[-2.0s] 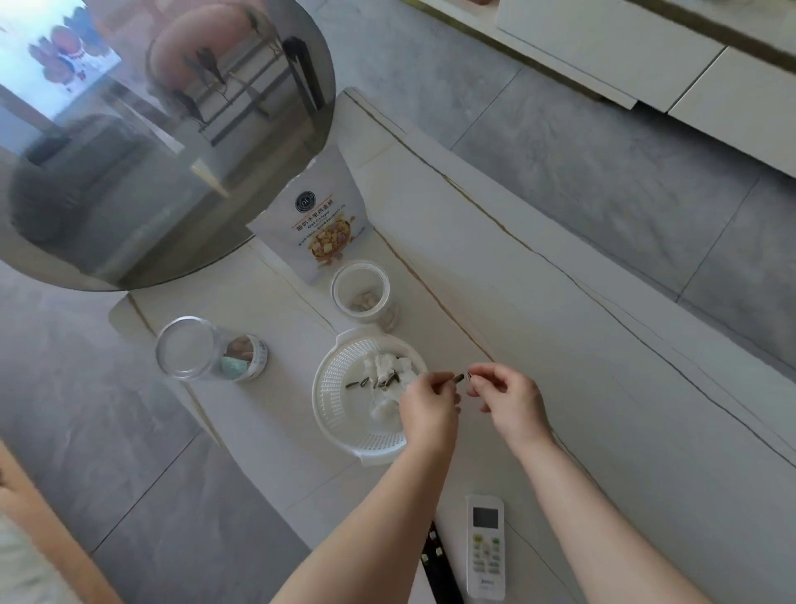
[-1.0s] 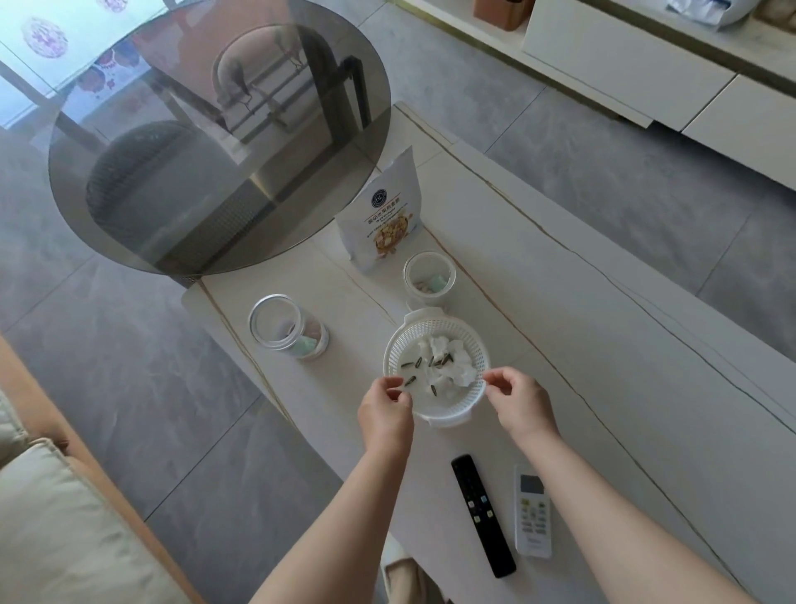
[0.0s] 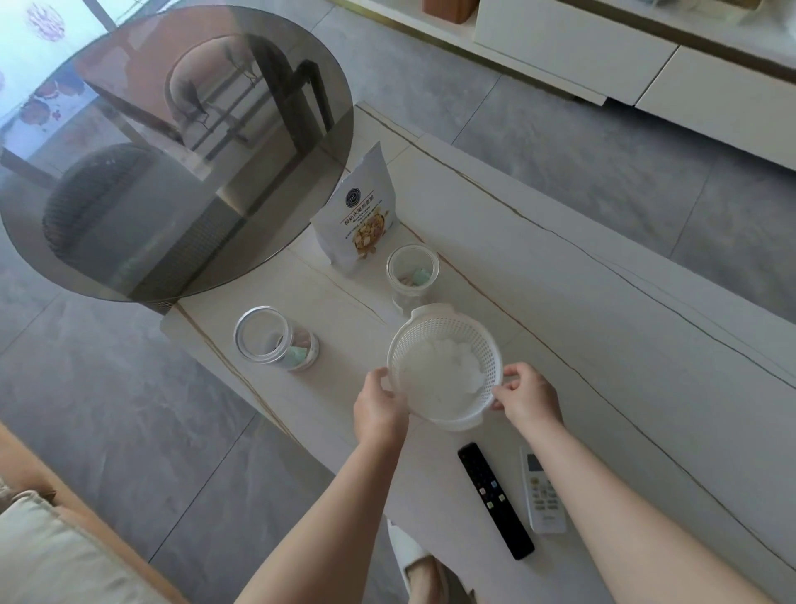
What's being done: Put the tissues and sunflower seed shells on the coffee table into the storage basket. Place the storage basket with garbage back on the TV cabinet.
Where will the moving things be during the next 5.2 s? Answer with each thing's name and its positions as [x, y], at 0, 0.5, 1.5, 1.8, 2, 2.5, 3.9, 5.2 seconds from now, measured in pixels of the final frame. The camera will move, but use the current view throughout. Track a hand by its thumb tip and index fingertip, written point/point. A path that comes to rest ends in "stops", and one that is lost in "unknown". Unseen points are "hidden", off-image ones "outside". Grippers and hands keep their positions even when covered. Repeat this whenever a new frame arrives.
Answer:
white plastic basket: [444, 369] [550, 426] hidden hidden hidden hidden outside outside
left hand: [397, 392]/[386, 368] [471, 444]/[459, 395] unknown
right hand: [496, 387]/[498, 374] [609, 465]/[620, 447] unknown

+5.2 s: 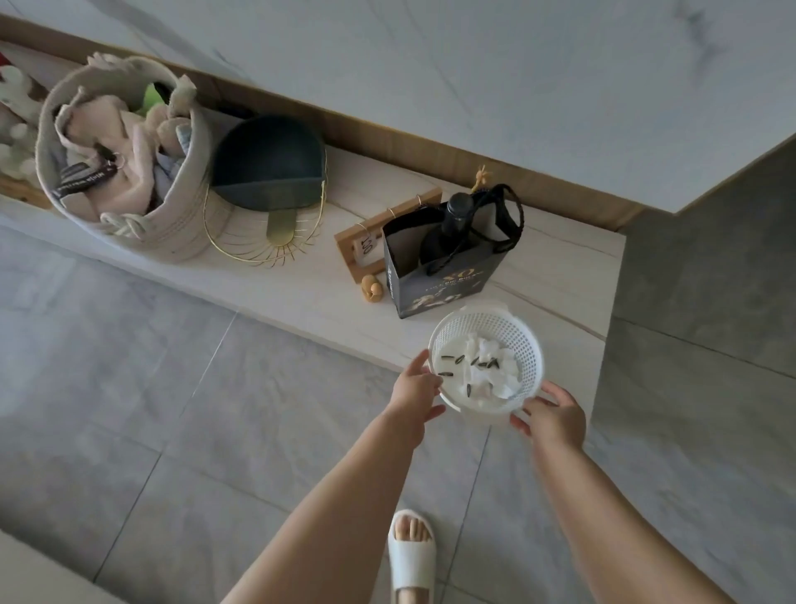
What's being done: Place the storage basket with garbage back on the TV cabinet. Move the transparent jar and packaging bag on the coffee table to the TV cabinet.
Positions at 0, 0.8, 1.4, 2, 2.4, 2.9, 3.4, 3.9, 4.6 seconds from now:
left hand: [436, 383]/[426, 350] [413, 424]/[405, 396] outside unknown
right hand: [521, 401]/[534, 380] [470, 422]/[474, 387] outside/[53, 599] unknown

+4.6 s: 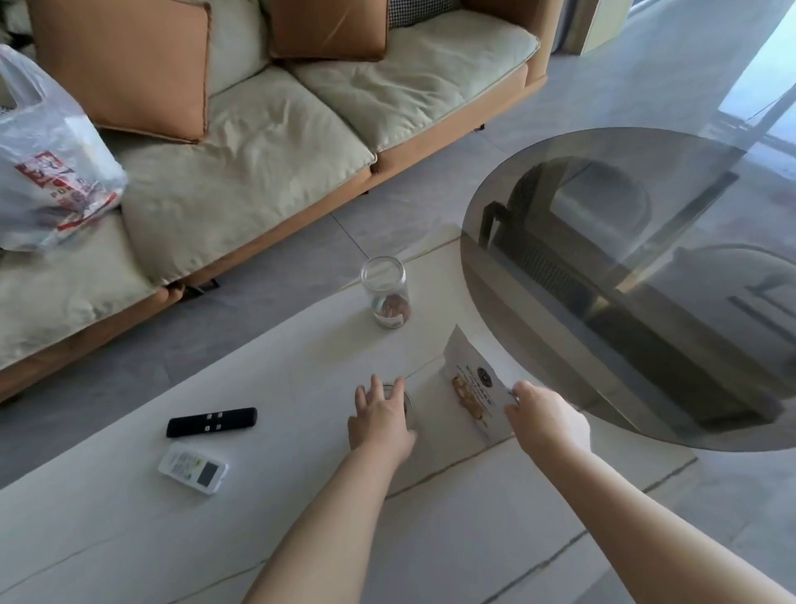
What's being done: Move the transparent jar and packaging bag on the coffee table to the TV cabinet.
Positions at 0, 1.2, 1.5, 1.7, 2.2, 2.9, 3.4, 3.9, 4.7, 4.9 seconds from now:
white snack bag: [476, 386] outside outside outside hidden hidden hidden hidden hidden hidden
clear jar with pale nuts: [394, 403] outside outside outside hidden hidden hidden hidden hidden hidden
left hand: [411, 426]/[399, 372] outside/[676, 586] outside outside unknown
right hand: [523, 404]/[521, 405] outside outside unknown

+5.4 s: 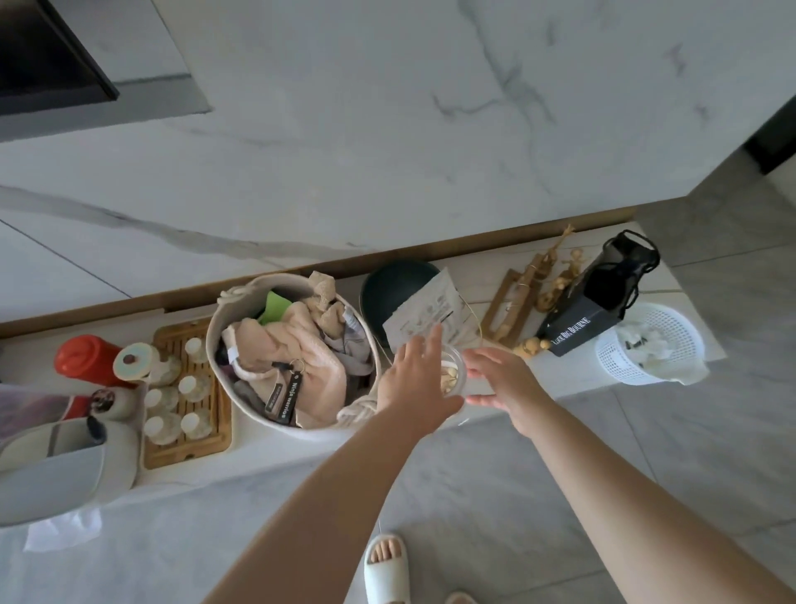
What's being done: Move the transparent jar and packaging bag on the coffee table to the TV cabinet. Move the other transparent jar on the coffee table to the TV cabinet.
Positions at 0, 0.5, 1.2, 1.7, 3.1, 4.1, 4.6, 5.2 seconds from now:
clear jar with pale nuts: [448, 374] [526, 383] [515, 367] [511, 374] stops
left hand: [463, 391]/[439, 316] [533, 406]/[517, 342] [519, 385]/[515, 346] [456, 477]/[442, 460] outside unknown
right hand: [462, 350]/[458, 350] [546, 386]/[544, 368] [541, 368]/[538, 357] [485, 460]/[479, 445] outside unknown

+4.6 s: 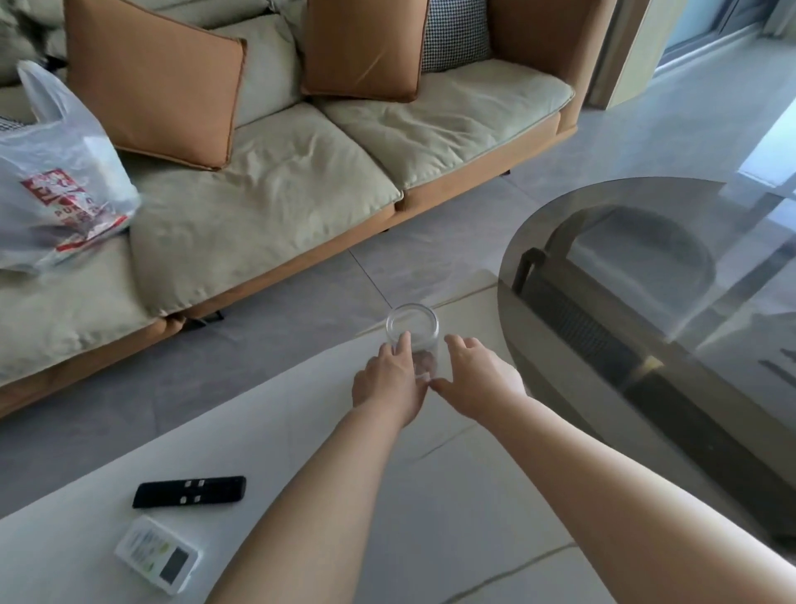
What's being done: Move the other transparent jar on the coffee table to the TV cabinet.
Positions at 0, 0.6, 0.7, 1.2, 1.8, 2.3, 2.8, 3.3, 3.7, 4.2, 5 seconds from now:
clear jar with wrapped candies: [414, 341] [416, 348] [422, 356] [516, 416] outside hidden hidden hidden hidden hidden hidden
left hand: [428, 368]/[403, 328] [408, 362]/[381, 317] [412, 371]/[386, 321] [515, 451]/[491, 372] outside unknown
right hand: [428, 375]/[447, 341] [421, 364]/[430, 302] [429, 374]/[442, 310] [521, 459]/[548, 381] outside unknown

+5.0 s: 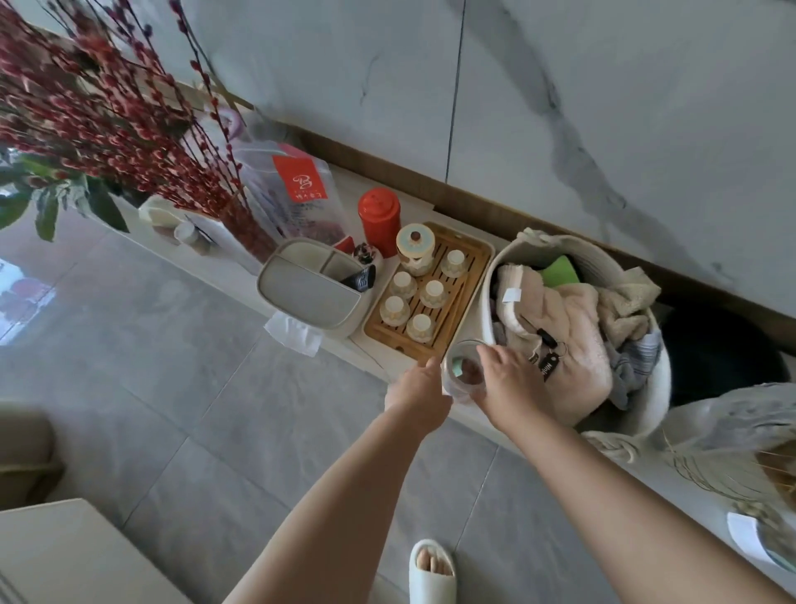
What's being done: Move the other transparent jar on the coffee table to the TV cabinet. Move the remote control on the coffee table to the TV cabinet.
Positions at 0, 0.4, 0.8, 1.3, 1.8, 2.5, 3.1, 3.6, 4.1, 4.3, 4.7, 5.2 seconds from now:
left hand: [446, 391]/[439, 351] [314, 481]/[311, 470] outside outside outside outside outside outside outside outside outside outside
right hand: [469, 384]/[476, 347] [338, 461]/[334, 422] outside/[180, 588] outside outside outside outside outside outside outside outside outside

